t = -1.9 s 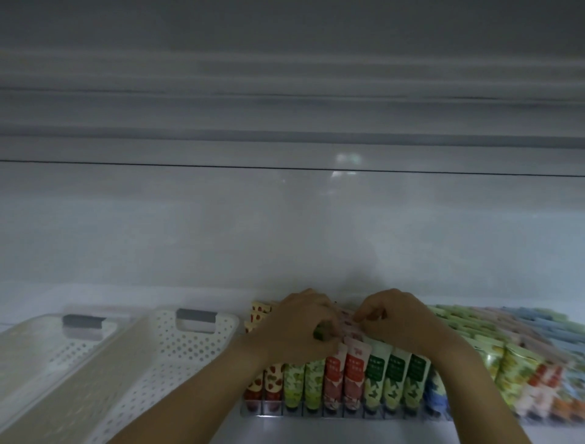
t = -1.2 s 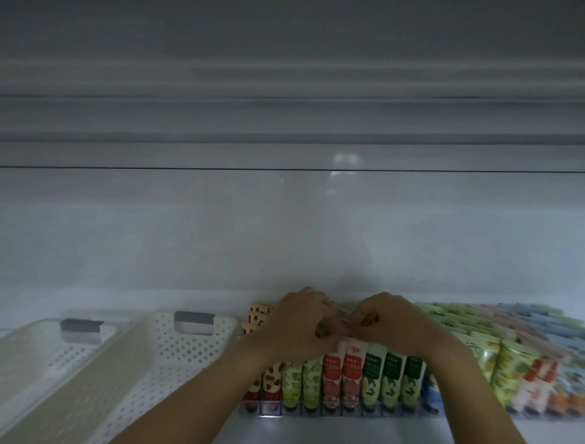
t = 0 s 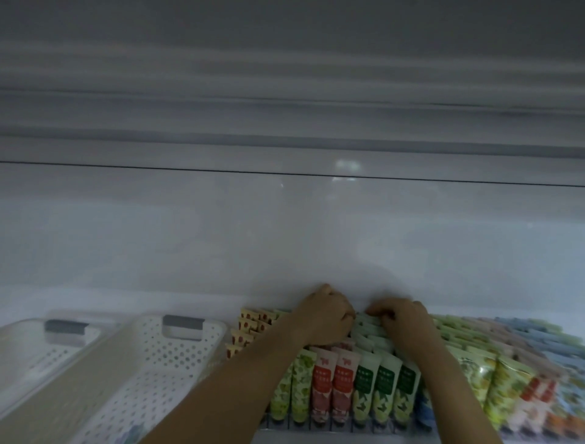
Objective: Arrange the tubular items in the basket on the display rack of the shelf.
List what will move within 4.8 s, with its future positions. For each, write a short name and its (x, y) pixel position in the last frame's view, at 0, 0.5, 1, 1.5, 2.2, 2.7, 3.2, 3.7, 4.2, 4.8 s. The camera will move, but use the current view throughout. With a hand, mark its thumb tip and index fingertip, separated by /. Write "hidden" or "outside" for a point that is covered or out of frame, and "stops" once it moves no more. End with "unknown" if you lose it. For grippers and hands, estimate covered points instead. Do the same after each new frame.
left hand: (346, 311)/(350, 315) (348, 320)/(355, 327) (353, 326)/(359, 325) (364, 330)/(366, 330) (370, 343)/(369, 345) (370, 342)/(366, 346) (381, 345)/(383, 335) (383, 348)/(384, 342) (384, 342)/(384, 337) (375, 323)/(372, 315)
right hand: (385, 316)/(365, 312) (385, 312)/(372, 308) (384, 318)/(370, 315) (379, 334)/(366, 330) (390, 341)/(380, 339) (389, 349)/(373, 347) (416, 355)/(407, 351) (413, 354)/(405, 352) (405, 339)/(394, 335) (399, 316)/(389, 313)

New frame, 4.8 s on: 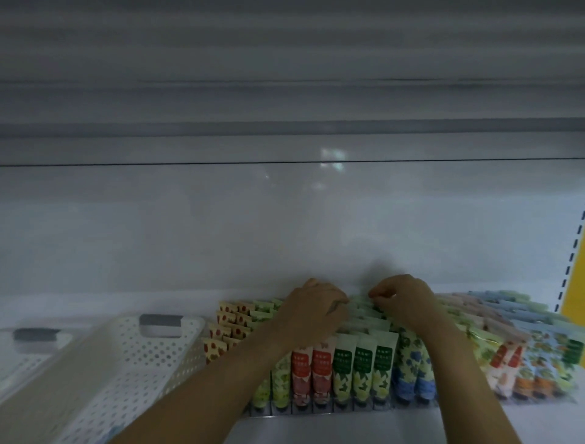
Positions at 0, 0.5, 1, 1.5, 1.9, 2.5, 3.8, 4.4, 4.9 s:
left hand: (348, 306)/(349, 299) (340, 306)/(341, 304) (334, 302)/(336, 284) (327, 304)/(327, 306) (325, 300)/(325, 306) (387, 299)/(379, 300) (393, 287)/(376, 294) (384, 297)/(382, 306) (402, 302)/(395, 319)
right hand: (375, 298)/(365, 296) (373, 303)/(362, 306) (375, 290)/(368, 286) (375, 295)/(362, 290) (377, 289)/(364, 286) (415, 289)/(405, 286) (426, 289)/(409, 284) (422, 303)/(402, 306) (421, 306)/(413, 309)

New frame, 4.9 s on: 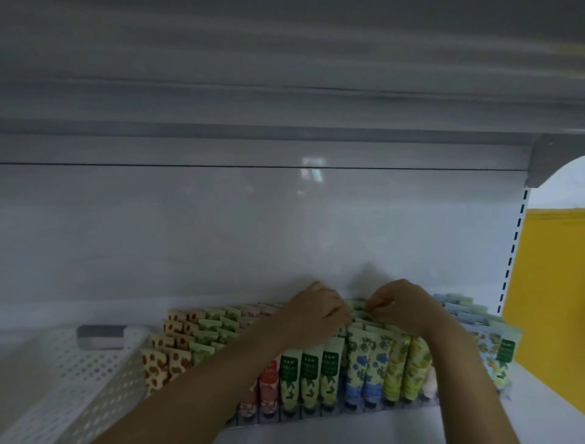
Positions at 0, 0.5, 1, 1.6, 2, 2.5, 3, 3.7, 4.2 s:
left hand: (349, 307)/(346, 324) (345, 308)/(334, 325) (352, 309)/(336, 323) (363, 329)/(365, 321) (356, 330)/(361, 329) (361, 333)/(364, 331) (356, 328)/(361, 327) (359, 335)/(363, 328) (360, 317)/(354, 323)
right hand: (370, 311)/(362, 314) (368, 314)/(355, 314) (372, 311)/(365, 314) (379, 328)/(369, 330) (380, 332)/(369, 331) (378, 336)/(370, 331) (379, 337)/(370, 336) (379, 336)/(373, 332) (385, 300)/(381, 306)

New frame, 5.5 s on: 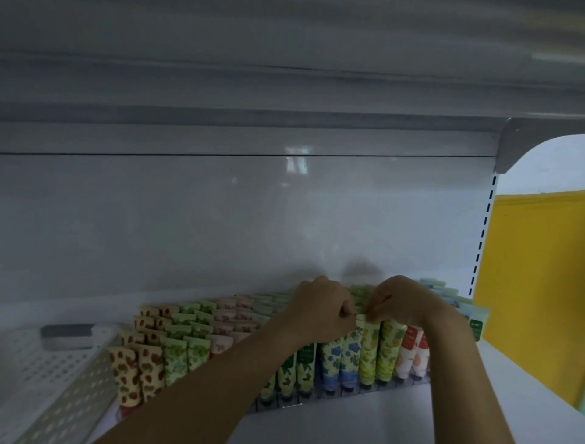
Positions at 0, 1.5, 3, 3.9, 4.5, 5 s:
left hand: (352, 308)/(353, 313) (341, 296)/(334, 305) (362, 304)/(355, 316) (359, 288)/(343, 308) (349, 289)/(349, 282) (365, 287)/(353, 293)
right hand: (367, 317)/(369, 316) (386, 311)/(375, 308) (384, 304)/(372, 305) (375, 297)/(358, 295) (391, 288)/(380, 285) (415, 250)/(401, 242)

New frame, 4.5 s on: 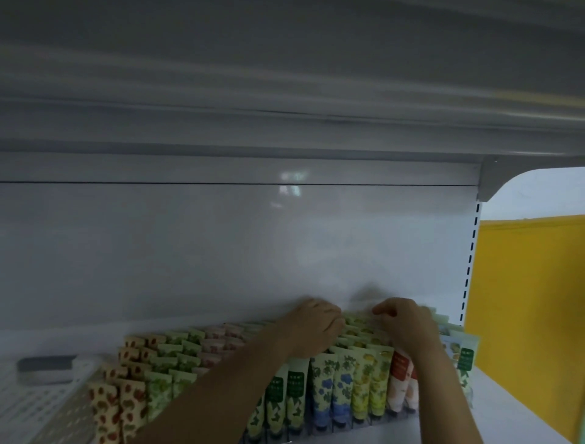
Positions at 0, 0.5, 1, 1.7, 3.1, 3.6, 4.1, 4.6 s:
left hand: (340, 316)/(341, 309) (356, 315)/(345, 320) (408, 333)/(412, 336) (412, 336)/(414, 340) (407, 337)/(402, 328) (402, 368)/(399, 362) (413, 366)/(412, 350) outside/(416, 419)
right hand: (382, 314)/(371, 311) (404, 277)/(390, 269) (431, 335)/(422, 330) (425, 342)/(418, 342) (421, 344)/(405, 328) (431, 342)/(415, 340) (426, 326)/(414, 325) (396, 324)/(389, 323)

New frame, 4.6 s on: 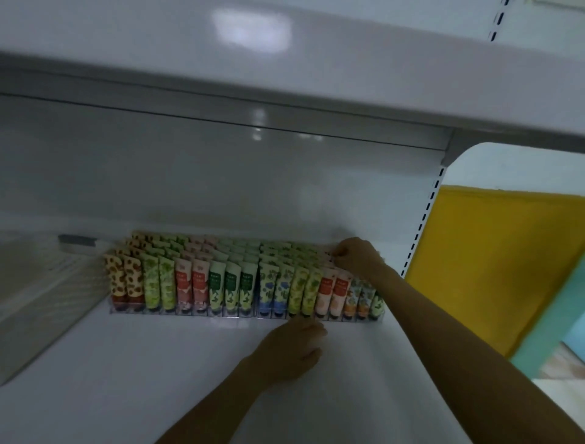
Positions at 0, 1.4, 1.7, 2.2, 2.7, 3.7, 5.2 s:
left hand: (321, 342)/(328, 320) (324, 251)/(324, 256) (329, 256)/(323, 265) (329, 258)/(320, 266) (319, 252)/(318, 259) (319, 246)/(311, 254) (352, 257)/(347, 262)
right hand: (335, 257)/(333, 256) (347, 252)/(344, 252) (346, 252)/(341, 254) (345, 254)/(341, 253) (350, 252)/(342, 252) (348, 245)/(341, 243) (373, 259)/(368, 260)

